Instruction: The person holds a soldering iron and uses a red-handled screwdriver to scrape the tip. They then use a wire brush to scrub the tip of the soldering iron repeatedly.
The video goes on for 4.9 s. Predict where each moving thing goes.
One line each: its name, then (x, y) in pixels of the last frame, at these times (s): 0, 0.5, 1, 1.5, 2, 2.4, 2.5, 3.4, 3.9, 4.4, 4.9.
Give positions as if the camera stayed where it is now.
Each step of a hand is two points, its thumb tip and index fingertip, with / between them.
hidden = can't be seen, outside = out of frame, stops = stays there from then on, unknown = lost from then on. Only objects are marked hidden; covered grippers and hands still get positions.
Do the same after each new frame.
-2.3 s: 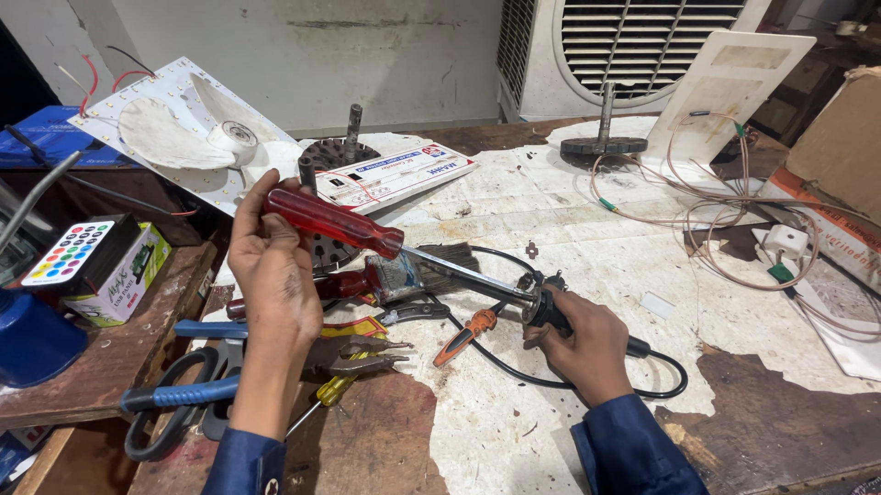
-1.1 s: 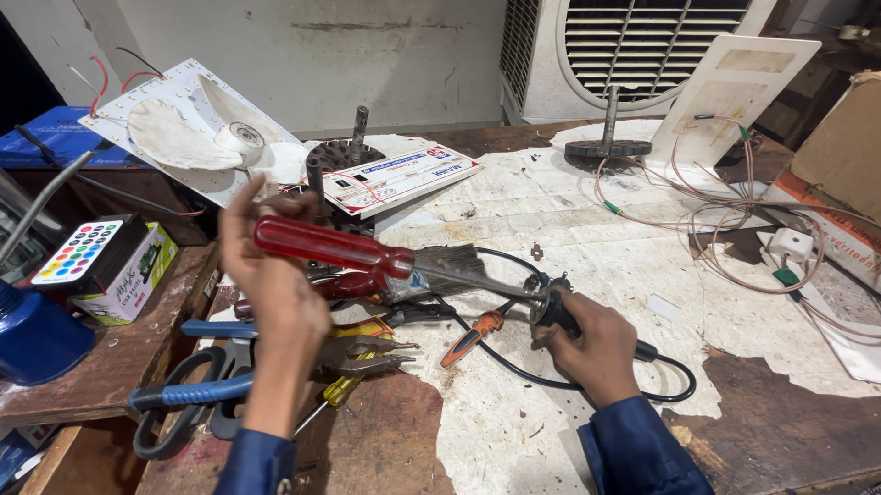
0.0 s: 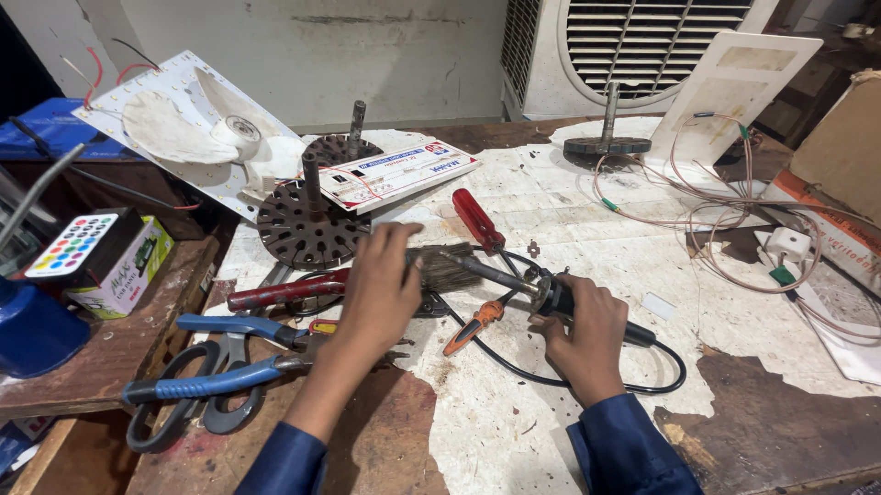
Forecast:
red-handled screwdriver: (491, 241) (487, 235) (473, 238) (441, 230) (427, 263) (420, 255) (413, 251) (427, 271) (434, 267) (426, 257) (412, 245)
black-handled soldering iron: (546, 293) (582, 281) (570, 283) (565, 282) (562, 284) (559, 286) (558, 286) (558, 285) (571, 289) stops
left hand: (418, 266)/(416, 231) (532, 276)/(485, 238) (497, 277)/(473, 248) (493, 265)/(414, 232) (491, 280)/(398, 265) (487, 281)/(417, 253) (474, 255)/(413, 239) (415, 241)/(374, 227) (395, 217)/(366, 203) (359, 199)/(335, 189) (333, 198)/(318, 193)
right hand: (544, 318)/(560, 283) (563, 300)/(596, 270) (551, 301)/(586, 272) (553, 302)/(569, 268) (546, 308)/(562, 269) (545, 308)/(556, 271) (546, 306)/(555, 271) (554, 310)/(554, 272) (576, 329)/(568, 279) (570, 323)/(567, 282) (535, 295)/(566, 281)

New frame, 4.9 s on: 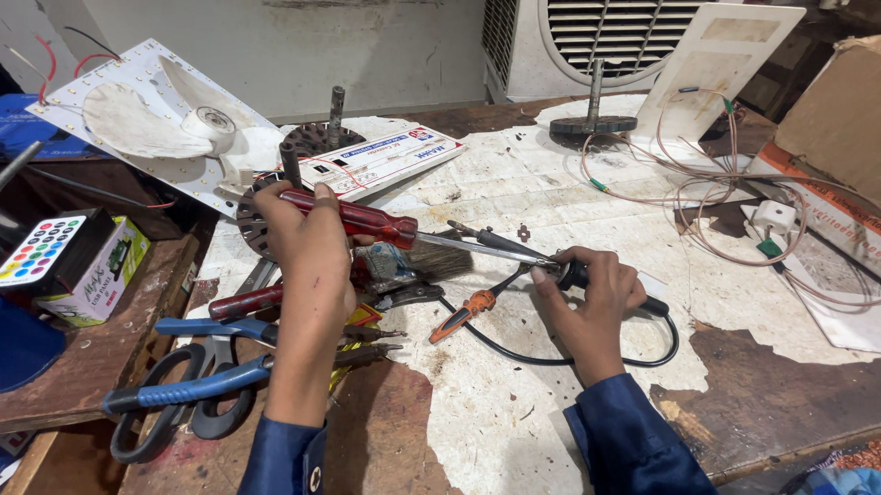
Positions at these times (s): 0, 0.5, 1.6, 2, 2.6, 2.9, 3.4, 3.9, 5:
red-handled screwdriver: (402, 232) (399, 235) (410, 230) (417, 241) (414, 233) (412, 233) (417, 223) (419, 224) (425, 223)
black-handled soldering iron: (569, 271) (568, 273) (559, 284) (570, 283) stops
left hand: (318, 187)/(302, 182) (321, 195)/(303, 184) (324, 150)/(288, 128) (335, 175)/(302, 179) (337, 168)/(328, 161) (311, 168)/(317, 155) (297, 177)/(303, 148) (315, 185)/(312, 156) (322, 183)/(307, 157)
right hand: (529, 278)/(560, 263) (534, 283)/(559, 263) (534, 302)/(565, 254) (544, 294)/(568, 269) stops

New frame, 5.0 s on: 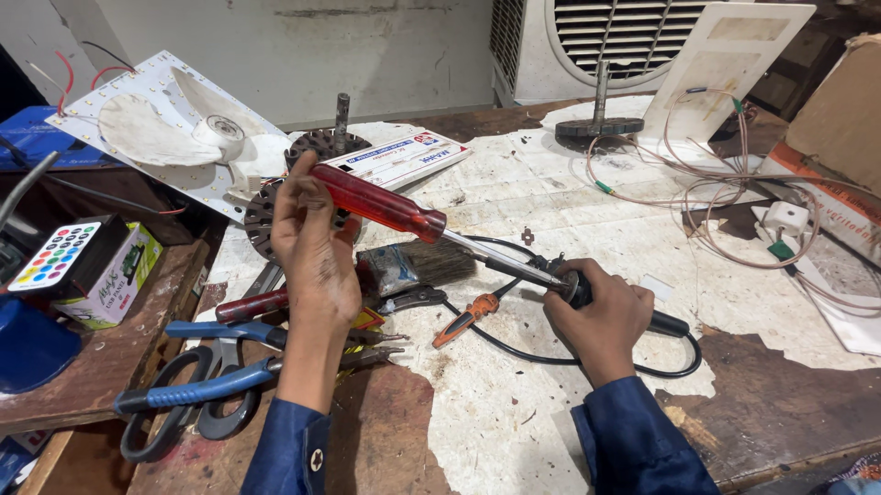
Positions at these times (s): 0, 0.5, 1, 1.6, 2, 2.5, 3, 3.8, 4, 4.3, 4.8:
red-handled screwdriver: (428, 226) (424, 233) (427, 231) (434, 234) (418, 258) (416, 255) (408, 271) (399, 264) stops
left hand: (326, 187)/(311, 161) (318, 190)/(305, 177) (320, 183)/(316, 170) (320, 179)/(315, 165) (340, 203)/(315, 206) (325, 192)/(327, 205) (354, 224)/(312, 236) (327, 220)/(262, 225) (328, 220)/(266, 224) (330, 223)/(273, 223) (331, 224)/(295, 217)
right hand: (551, 297)/(562, 276) (552, 299)/(562, 280) (552, 299)/(561, 278) (553, 303)/(562, 284) (547, 305)/(596, 250) (544, 309)/(582, 255) (538, 316)/(555, 263) (519, 307)/(549, 279) (521, 301)/(555, 277) stops

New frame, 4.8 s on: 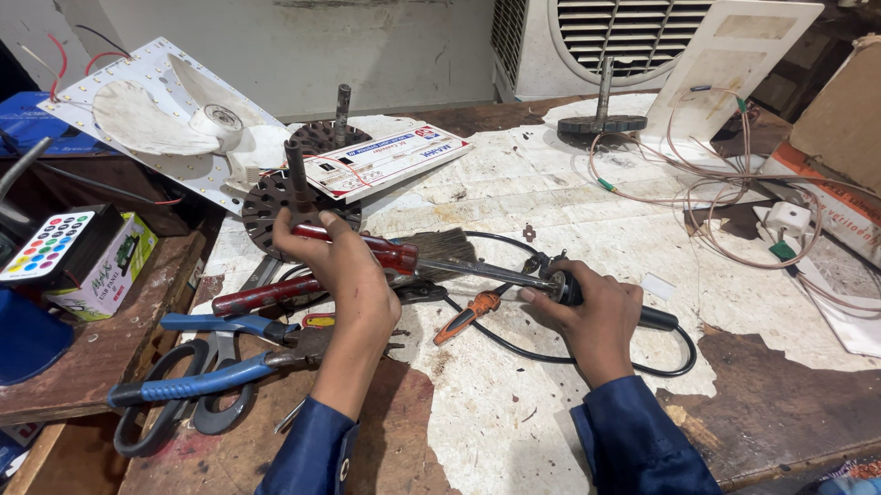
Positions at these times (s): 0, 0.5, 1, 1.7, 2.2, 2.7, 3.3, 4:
red-handled screwdriver: (403, 258) (404, 253) (401, 240) (328, 230) (335, 226) (387, 226) (367, 235) (367, 235)
black-handled soldering iron: (564, 287) (568, 291) (568, 289) (578, 280) (579, 276) (581, 280) (572, 275) (588, 258)
red-handled flat brush: (310, 286) (310, 286) (310, 286) (310, 286) (310, 286) (310, 286) (363, 271) (349, 211)
left hand: (330, 217)/(292, 211) (353, 199)/(302, 195) (333, 183)/(292, 175) (261, 205)/(213, 225) (294, 220)/(237, 213) (374, 241)/(338, 225) (372, 288)/(362, 243) (369, 236)/(404, 191)
right hand: (522, 298)/(556, 276) (524, 305)/(562, 279) (525, 307)/(562, 275) (540, 284)/(577, 273) (542, 278)/(584, 259) (539, 293)/(590, 254) (555, 291)/(578, 252) (570, 277)/(606, 240)

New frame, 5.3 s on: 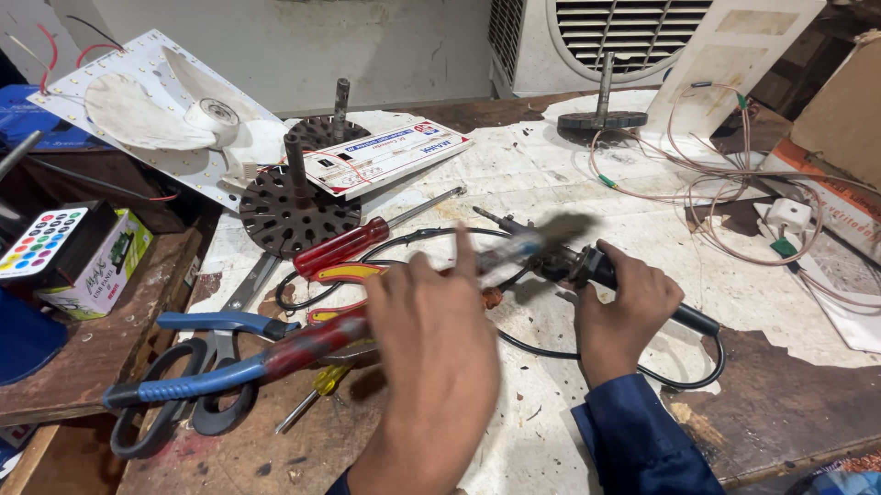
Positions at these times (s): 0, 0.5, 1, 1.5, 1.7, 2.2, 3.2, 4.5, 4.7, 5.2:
black-handled soldering iron: (588, 267) (576, 279) (544, 279) (558, 280) (638, 303) (599, 288) (546, 255) (541, 249) (552, 251) (621, 229)
red-handled flat brush: (427, 296) (412, 245) (387, 233) (433, 229) (487, 251) (452, 241) (355, 254) (347, 255) stops
left hand: (450, 303)/(450, 234) (455, 266)/(476, 225) (433, 246)/(448, 219) (486, 255)/(505, 238) (511, 281)/(540, 264) (478, 257)/(498, 234) (417, 228)/(416, 209) (432, 205)/(427, 183) (441, 203)/(437, 183) (463, 218)/(451, 199)
right hand: (585, 284)/(600, 260) (566, 289)/(582, 253) (577, 292)/(586, 243) (625, 297)/(633, 289) (624, 294)/(634, 286) (627, 292)/(638, 285) (594, 284)/(619, 276) (584, 283)/(608, 263) (577, 291)/(603, 275) (637, 291)/(656, 299)

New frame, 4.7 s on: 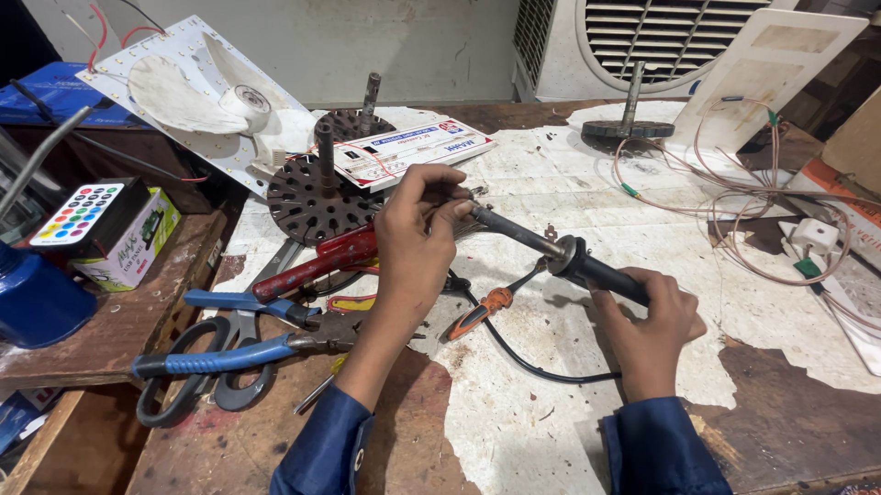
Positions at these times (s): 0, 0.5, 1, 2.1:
black-handled soldering iron: (569, 257) (639, 240) (639, 245) (624, 253)
red-handled flat brush: (366, 249) (366, 249) (381, 244) (332, 235)
left hand: (463, 202)/(460, 182) (482, 219)/(472, 199) (406, 269)/(375, 209) (345, 262)/(330, 219)
right hand: (591, 299)/(618, 285) (651, 303)/(671, 312) (636, 305)/(646, 313) (627, 308)/(634, 324)

